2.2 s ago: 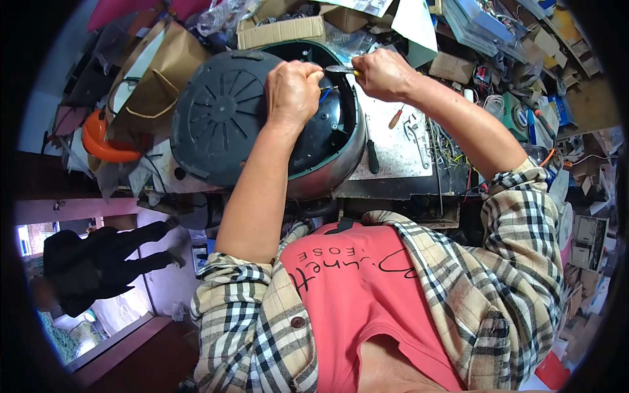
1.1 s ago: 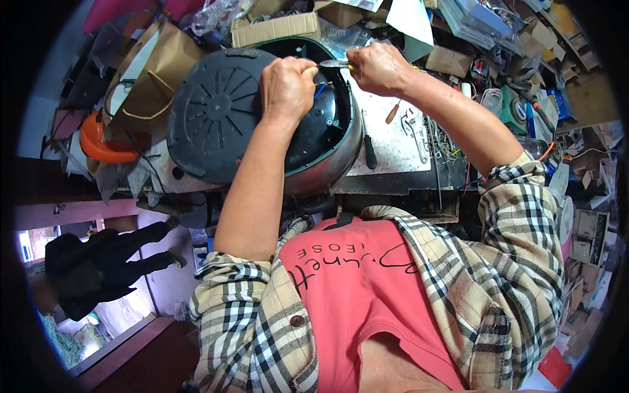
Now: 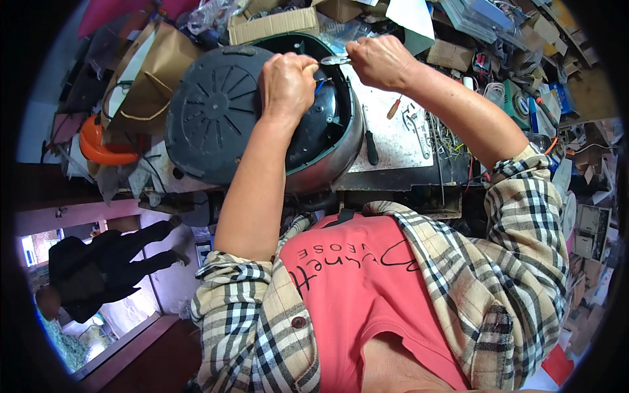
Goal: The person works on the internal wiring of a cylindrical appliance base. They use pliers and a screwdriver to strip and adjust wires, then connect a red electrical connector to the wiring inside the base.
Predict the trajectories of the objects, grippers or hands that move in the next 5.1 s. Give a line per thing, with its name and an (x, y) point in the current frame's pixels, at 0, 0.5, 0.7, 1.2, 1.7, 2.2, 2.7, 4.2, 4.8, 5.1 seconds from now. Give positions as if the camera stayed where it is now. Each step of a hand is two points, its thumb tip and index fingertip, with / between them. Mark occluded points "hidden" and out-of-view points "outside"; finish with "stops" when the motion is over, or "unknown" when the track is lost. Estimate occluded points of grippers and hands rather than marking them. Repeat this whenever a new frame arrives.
right hand: (354, 58)/(358, 56) (353, 59)/(357, 55) (358, 58)/(360, 49) (353, 61)/(356, 52) (350, 67)/(354, 61) (350, 56)/(348, 47) (347, 62)/(348, 57) (346, 62)/(346, 57) (348, 63)/(349, 65) (350, 60)/(355, 58)

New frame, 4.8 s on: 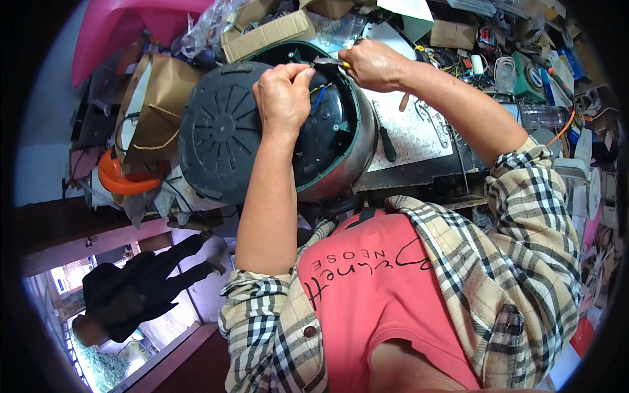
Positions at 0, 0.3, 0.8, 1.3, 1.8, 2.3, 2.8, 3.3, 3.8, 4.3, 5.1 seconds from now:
right hand: (346, 65)/(348, 66) (347, 61)/(352, 58) (345, 57)/(351, 52) (346, 63)/(349, 60) (347, 65)/(351, 62) (344, 65)/(349, 61) (343, 65)/(348, 62) (343, 65)/(347, 62) (344, 64)/(347, 60) (343, 71)/(341, 67) (354, 38)/(347, 29)

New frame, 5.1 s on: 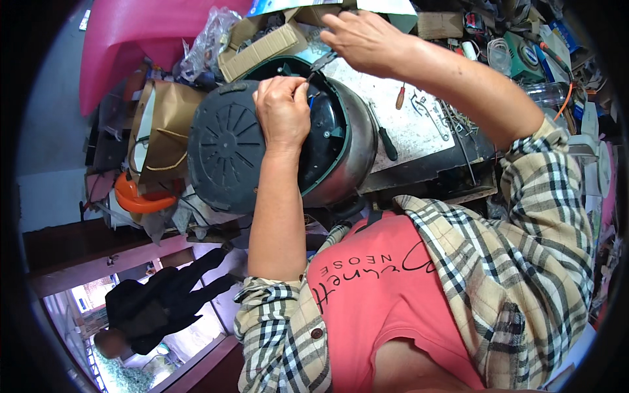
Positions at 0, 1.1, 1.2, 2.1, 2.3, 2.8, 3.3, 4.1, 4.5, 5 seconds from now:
yellow-handled pliers: (327, 59) (317, 68) (317, 65) (325, 69) (319, 74) (328, 68) (328, 67) (328, 66) (356, 45) (361, 73)
left hand: (305, 85)/(303, 84) (310, 86)/(310, 82) (310, 85)/(310, 86) (311, 82)/(311, 79) (308, 84)/(308, 82) (313, 83)/(314, 79) (316, 82)/(321, 79) (312, 81)/(316, 80) (307, 85)/(306, 84) (300, 83)/(303, 85)
right hand: (339, 43)/(331, 36) (317, 57)/(298, 37) (314, 54)/(296, 35) (334, 58)/(336, 52) (338, 60)/(342, 52) (342, 53)/(347, 47) (335, 59)/(338, 52) (333, 52)/(332, 46) (362, 39)/(365, 35) (345, 84)/(360, 95)

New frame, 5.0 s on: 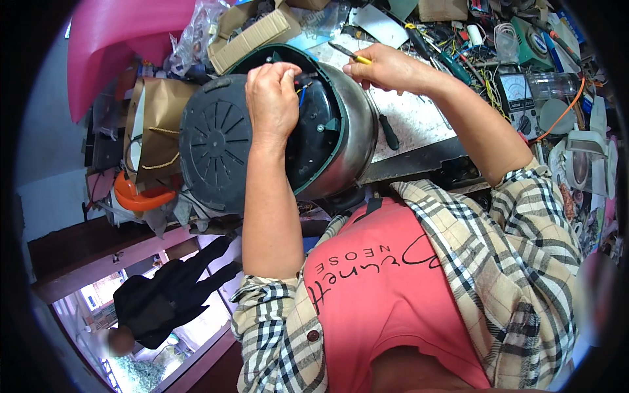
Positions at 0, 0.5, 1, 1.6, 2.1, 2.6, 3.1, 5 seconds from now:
yellow-handled pliers: (358, 58) (381, 83) (395, 101) (386, 80) (391, 92) (399, 91) (413, 101) hidden
red wire with dark sleeve: (306, 77) (296, 83) (302, 75) (293, 70) hidden hidden hidden hidden
left hand: (292, 70)/(296, 72) (281, 74)/(286, 69) (293, 80)/(292, 79) (283, 79)/(283, 76) (284, 77)/(283, 78) (269, 73)/(264, 70) (267, 58)/(260, 55) (447, 349)/(455, 337)
right hand: (341, 70)/(358, 81) (376, 93)/(385, 89) (391, 107)/(400, 105) (377, 84)/(386, 89) (388, 99)/(392, 91) (395, 103)/(395, 96) (460, 184)/(461, 181) (418, 349)/(418, 347)

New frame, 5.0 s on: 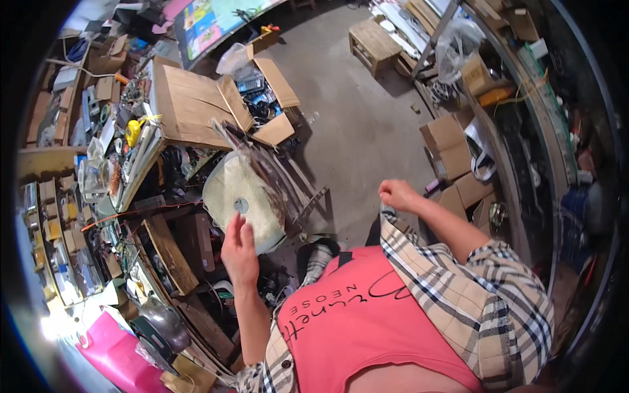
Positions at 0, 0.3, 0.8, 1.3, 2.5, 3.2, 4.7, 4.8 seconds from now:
large green-handled pliers: hidden hidden hidden hidden (242, 18) (231, 134) (225, 297) (217, 298)
left hand: (238, 232)/(227, 222) (291, 187)/(257, 176) (210, 140)/(211, 144) (256, 37)/(257, 41) (248, 19)/(249, 24) (263, 110)/(259, 127) (257, 344)/(259, 345) (249, 344)/(253, 346)
right hand: (379, 198)/(379, 197) (367, 162)/(366, 161) (331, 58)/(332, 61) (276, 24)/(278, 26) (243, 15)/(244, 21) (254, 97)/(252, 135) (229, 296)/(236, 293) (222, 298)/(228, 293)

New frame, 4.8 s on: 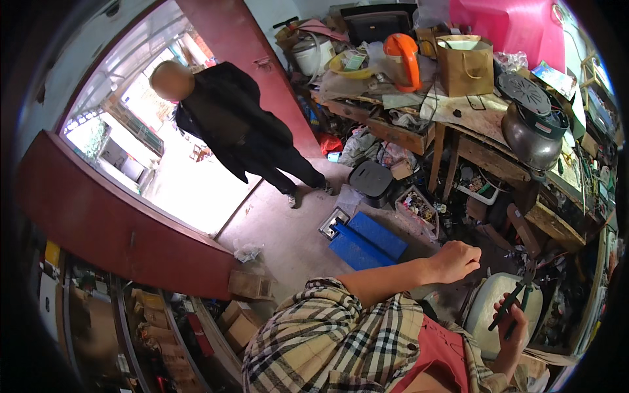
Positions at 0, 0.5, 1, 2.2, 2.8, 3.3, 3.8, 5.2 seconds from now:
large green-handled pliers: (519, 290) (536, 257) (565, 208) (570, 142) (562, 122) (559, 122) (554, 118) (555, 109)
left hand: (476, 264)/(470, 261) (512, 183)/(508, 183) (535, 128)/(534, 129) (548, 108)/(547, 106) (544, 97)/(544, 96) (545, 95)/(543, 96) (544, 94)/(542, 94) (544, 89)/(542, 91)
right hand: (516, 307)/(508, 294) (529, 268)/(522, 261) (559, 216)/(553, 214) (573, 155)/(569, 155) (568, 137)/(569, 134) (566, 137)/(566, 135) (565, 133)/(562, 131) (566, 125)/(565, 121)

